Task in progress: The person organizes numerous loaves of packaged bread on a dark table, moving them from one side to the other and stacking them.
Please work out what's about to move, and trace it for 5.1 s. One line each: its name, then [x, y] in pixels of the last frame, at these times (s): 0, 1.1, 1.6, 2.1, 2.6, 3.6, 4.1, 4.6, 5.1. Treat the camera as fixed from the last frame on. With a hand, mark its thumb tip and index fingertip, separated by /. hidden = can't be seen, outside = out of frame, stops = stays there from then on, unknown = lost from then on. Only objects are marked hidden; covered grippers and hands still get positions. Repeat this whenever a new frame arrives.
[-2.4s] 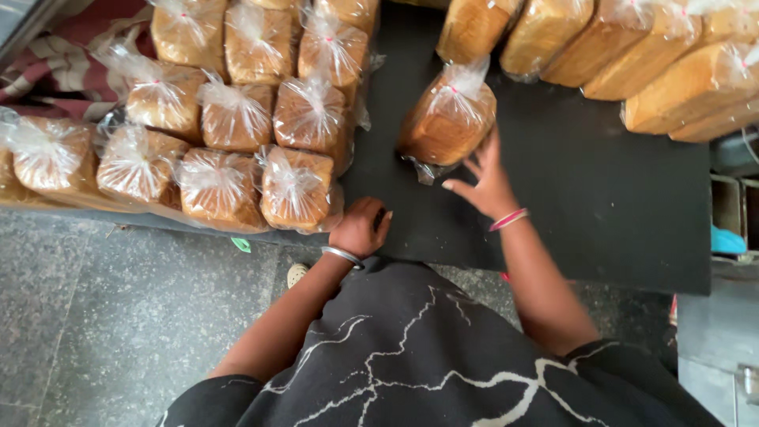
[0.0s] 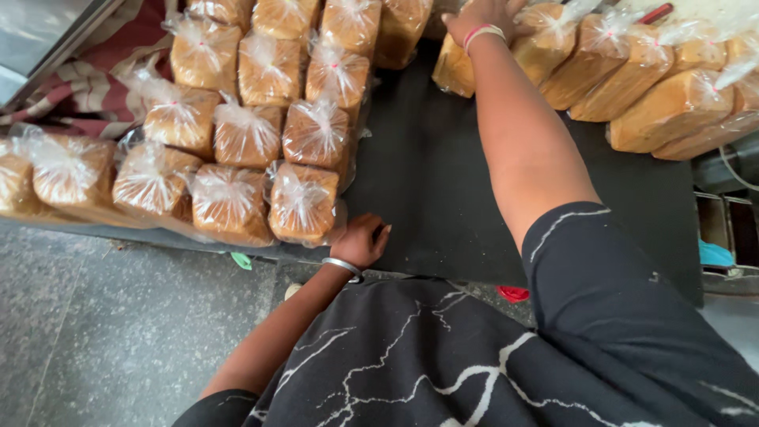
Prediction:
bagged bread loaf: [460, 59] [394, 62] [393, 59] [399, 61] [406, 53] [412, 42] [413, 38] [400, 68] [404, 44]
bagged bread loaf: [541, 44] [541, 44] [541, 44] [541, 44] [541, 44] [481, 34] [491, 114] [467, 150] [414, 123]
left hand: [389, 229]/[379, 233] [386, 229]/[377, 234] [383, 230]/[375, 233] [384, 229]/[376, 232] [391, 229]/[383, 232] [430, 88]/[407, 85] [427, 77]/[409, 79] [408, 62]/[397, 67] [393, 32]/[392, 52]
right hand: [447, 20]/outside [395, 87]/[402, 26] [393, 98]/[430, 36] [400, 134]/[420, 112] [382, 131]/[386, 96] [466, 60]/[481, 5] [492, 119]/[488, 105] [454, 191]/[461, 115] [397, 155]/[416, 109]

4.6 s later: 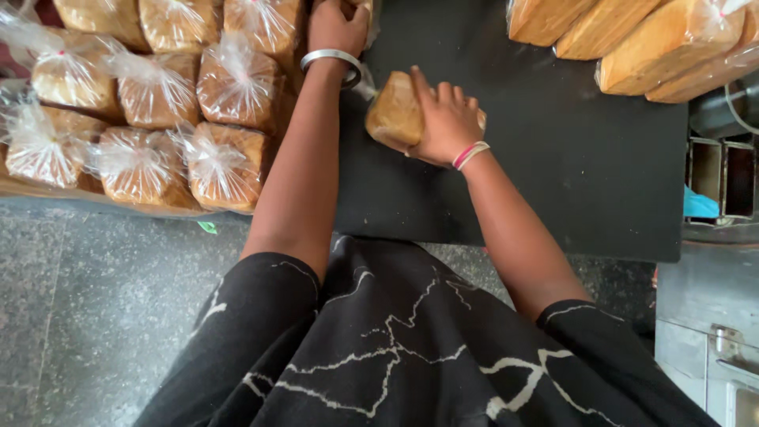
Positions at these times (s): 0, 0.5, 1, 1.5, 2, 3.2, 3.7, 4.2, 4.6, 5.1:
bagged bread loaf: [356, 14] outside outside stops
bagged bread loaf: [409, 114] [355, 80] [335, 16] [316, 1] [305, 8] [356, 31] stops
bagged bread loaf: [546, 18] [546, 18] [546, 18] [536, 4] [443, 86] [280, 86] [327, 108] stops
bagged bread loaf: [605, 26] [605, 26] [605, 26] [605, 26] [605, 26] [605, 26] [579, 23] [490, 72] [385, 147] [410, 137]
left hand: [366, 7]/[354, 12] outside [396, 36]/[379, 42] [376, 22]/[358, 27] [367, 18]/[351, 28] [383, 124]/[355, 93] [384, 146]/[366, 128] [369, 205]/[361, 190] [369, 224]/[356, 168] [371, 230]/[364, 178]
right hand: [412, 158]/[420, 72] [352, 117]/[371, 63] [352, 78]/[358, 61] outside [488, 86]/[481, 42] [343, 115]/[348, 83] [575, 19]/outside [515, 79]/[545, 32] [409, 183]/[413, 133] [415, 173]/[431, 142]

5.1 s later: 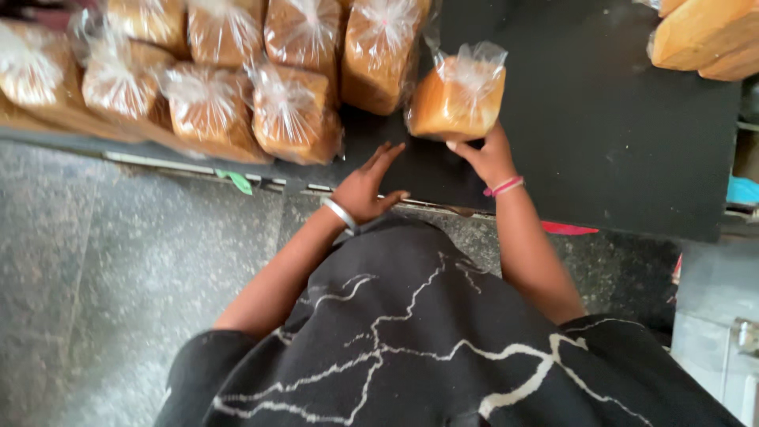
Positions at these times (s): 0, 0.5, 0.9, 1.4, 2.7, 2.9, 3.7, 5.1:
bagged bread loaf: [457, 98] [495, 92] [469, 114] [373, 127] [399, 171] stops
bagged bread loaf: [702, 32] [702, 32] [702, 32] [702, 32] [702, 32] [716, 23] [627, 94] hidden
left hand: [404, 198]/[401, 143] [425, 195]/[415, 138] [425, 184]/[409, 115] [349, 185]/[347, 191] [408, 187]/[395, 167] [400, 182]/[381, 165] [386, 182]/[362, 165] [361, 231]/[389, 207]
right hand: [449, 144]/[468, 112] [455, 149]/[501, 103] [446, 166]/[448, 121] [371, 175]/[385, 155] [603, 106]/[628, 94] [683, 42]/outside [631, 89]/[676, 55] outside

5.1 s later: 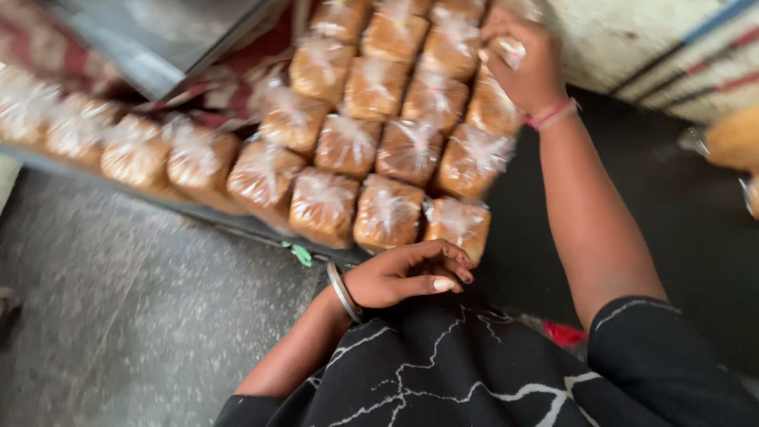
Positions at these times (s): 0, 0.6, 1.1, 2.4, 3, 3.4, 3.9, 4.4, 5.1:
bagged bread loaf: hidden outside outside [425, 42] [360, 21] stops
bagged bread loaf: [733, 140] [733, 140] [733, 140] [733, 140] [733, 140] [733, 140] [733, 140] outside [700, 302]
left hand: [446, 286]/[469, 267] [580, 289]/[589, 285] [592, 249]/[593, 255] [453, 293]/[441, 187] [489, 289]/[492, 186] [634, 320]/[659, 225] [707, 288]/[695, 225] [711, 344]/[661, 251] [653, 422]/[671, 386]
right hand: [492, 58]/[494, 43] outside outside [443, 91]/[494, 23] [549, 108]/[559, 79] [747, 247]/outside outside outside outside

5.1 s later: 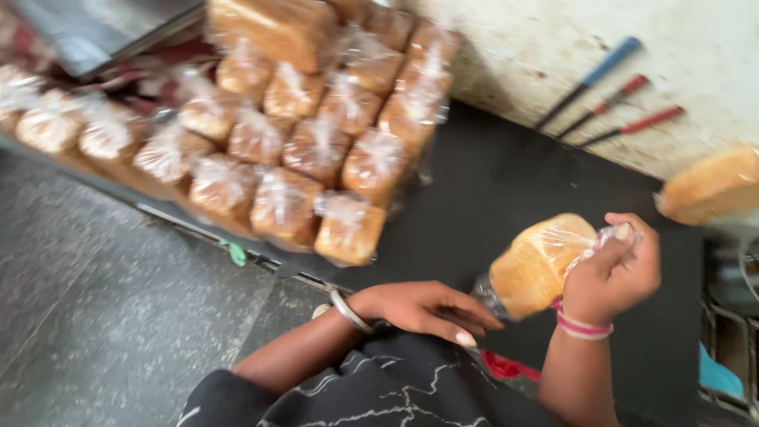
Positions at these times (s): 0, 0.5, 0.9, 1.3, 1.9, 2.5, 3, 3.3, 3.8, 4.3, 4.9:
bagged bread loaf: [540, 266] [316, 89] [264, 80] [252, 82] [252, 82] [252, 82] [252, 82] [252, 82] [252, 82] hidden hidden
bagged bread loaf: [712, 187] [712, 187] [712, 187] [712, 187] [712, 187] [722, 189] [643, 239] [525, 200] [273, 151] hidden hidden
left hand: [472, 345]/[501, 326] [241, 109]/[280, 106] [257, 117]/[259, 98] [436, 221]/[447, 158] [549, 267]/[532, 220] [503, 282]/[480, 245] [534, 309]/[526, 275] [478, 315]/[436, 231] [335, 236]/[291, 189] outside outside
right hand: [628, 239]/[614, 223] [391, 140]/[380, 125] [397, 139]/[389, 137] [569, 236]/[562, 233] [679, 245]/[686, 239] outside/[745, 188] [720, 244]/[687, 263] [752, 281]/[731, 295] [427, 220]/[412, 206] [620, 422]/[604, 374] outside

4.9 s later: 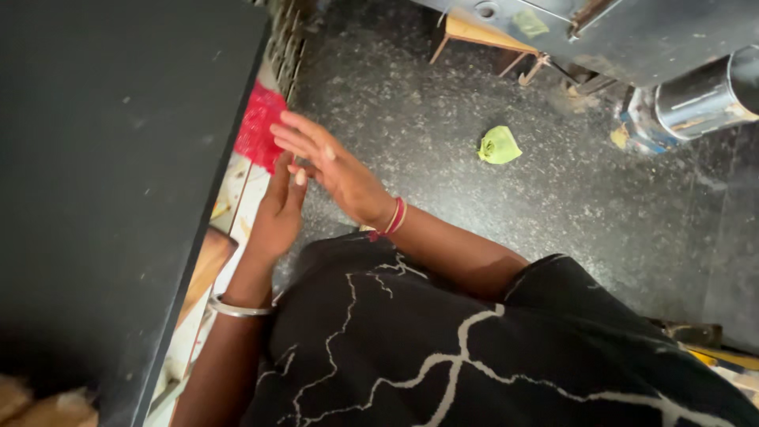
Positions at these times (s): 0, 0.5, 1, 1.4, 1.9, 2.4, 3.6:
light green plastic bag: [499, 146] [499, 146] [499, 146] [499, 146] [499, 146] [499, 146] [546, 108]
left hand: [305, 175]/[288, 150] [322, 144]/[325, 130] [345, 125]/[347, 112] [420, 95]/[416, 87] [503, 110]/[498, 99] [530, 125]/[522, 120] [557, 159]/[567, 158]
right hand: [327, 150]/[290, 114] [353, 117]/[344, 95] [403, 120]/[393, 116] [499, 103]/[487, 101] [567, 124]/[556, 122] [563, 145]/[552, 145] [638, 86]/[605, 87]

